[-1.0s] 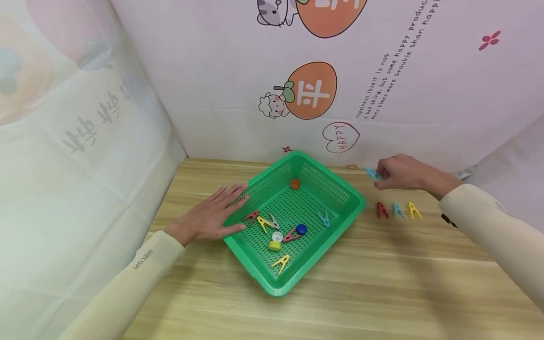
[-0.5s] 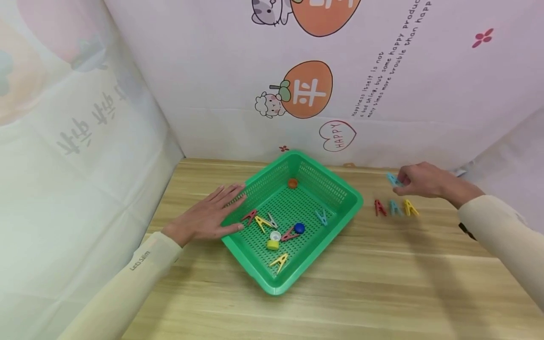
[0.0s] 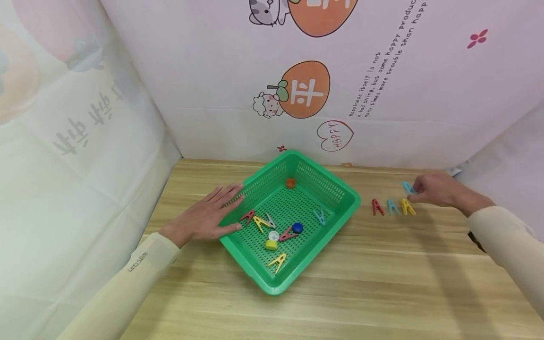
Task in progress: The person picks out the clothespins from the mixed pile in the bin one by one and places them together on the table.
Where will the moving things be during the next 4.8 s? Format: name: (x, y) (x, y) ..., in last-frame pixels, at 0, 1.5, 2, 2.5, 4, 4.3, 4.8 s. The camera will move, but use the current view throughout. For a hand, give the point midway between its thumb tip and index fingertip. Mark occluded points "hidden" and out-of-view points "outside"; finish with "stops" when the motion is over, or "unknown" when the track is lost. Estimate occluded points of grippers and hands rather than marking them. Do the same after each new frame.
light blue clothespin: (409, 188) (420, 203) stops
right hand: (419, 196) (431, 211) unknown

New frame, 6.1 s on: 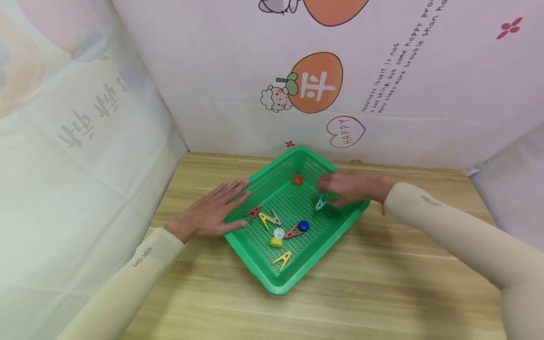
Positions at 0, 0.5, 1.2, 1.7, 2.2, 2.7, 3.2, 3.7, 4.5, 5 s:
light blue clothespin: (322, 202) (345, 179) (388, 188) (397, 211) (395, 222) (394, 231) stops
right hand: (331, 199) (360, 181) (400, 197) (407, 222) (404, 233) (402, 241) (401, 237) (397, 214) (329, 200) (310, 219)

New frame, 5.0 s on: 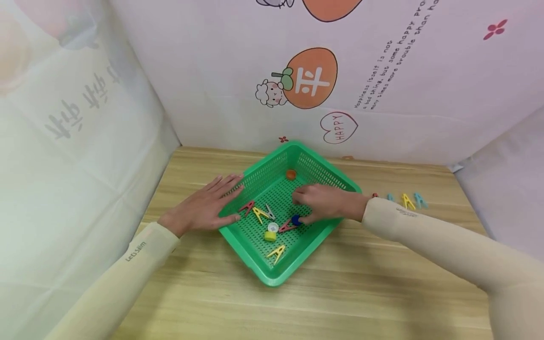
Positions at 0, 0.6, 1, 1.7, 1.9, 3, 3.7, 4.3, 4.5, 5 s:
red clothespin: (286, 228) (286, 228) (286, 227) (286, 228) (287, 228) (307, 200) (361, 191) (397, 204) (401, 208) (399, 218)
right hand: (303, 213) (294, 222) (292, 225) (295, 228) (295, 227) (321, 202) (371, 198) (405, 211) (409, 216) (405, 225)

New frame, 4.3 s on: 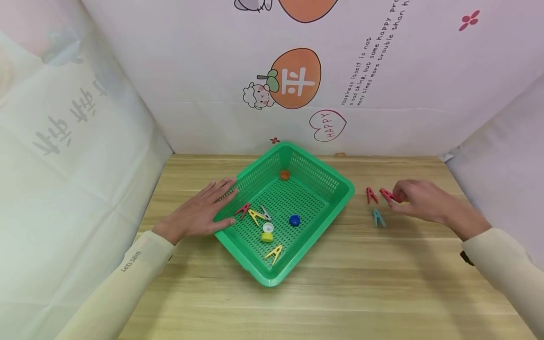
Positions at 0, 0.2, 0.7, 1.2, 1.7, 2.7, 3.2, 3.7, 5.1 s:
red clothespin: (388, 196) (394, 201) (393, 211) (392, 215) stops
right hand: (397, 203) (402, 208) (400, 217) (399, 222) (400, 218) (351, 182) (319, 179) (290, 194) (276, 213)

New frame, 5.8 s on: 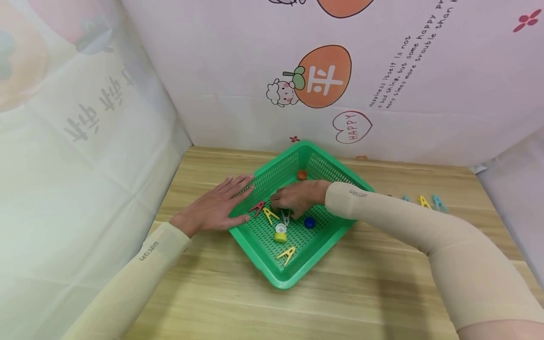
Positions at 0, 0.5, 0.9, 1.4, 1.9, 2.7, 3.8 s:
gray clothespin: (286, 216) (289, 203) (307, 193) (357, 185) (409, 197) (437, 225) (433, 226)
right hand: (291, 215) (298, 202) (319, 193) (370, 189) (419, 204) (444, 234) (443, 221)

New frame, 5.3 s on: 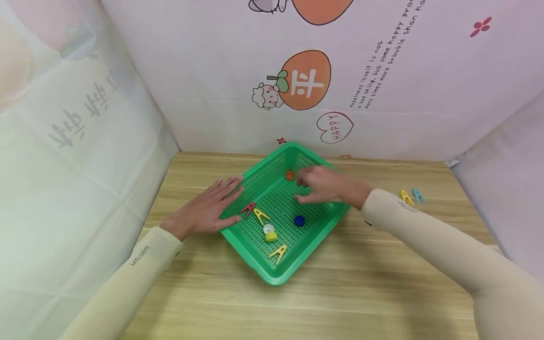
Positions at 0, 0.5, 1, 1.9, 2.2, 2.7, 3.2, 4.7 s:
yellow clothespin: (261, 215) (261, 215) (261, 215) (259, 208) (266, 202) (285, 190) (317, 183) (427, 199)
right hand: (304, 194) (280, 200) (267, 211) (272, 214) (278, 206) (298, 195) (330, 188) (434, 208)

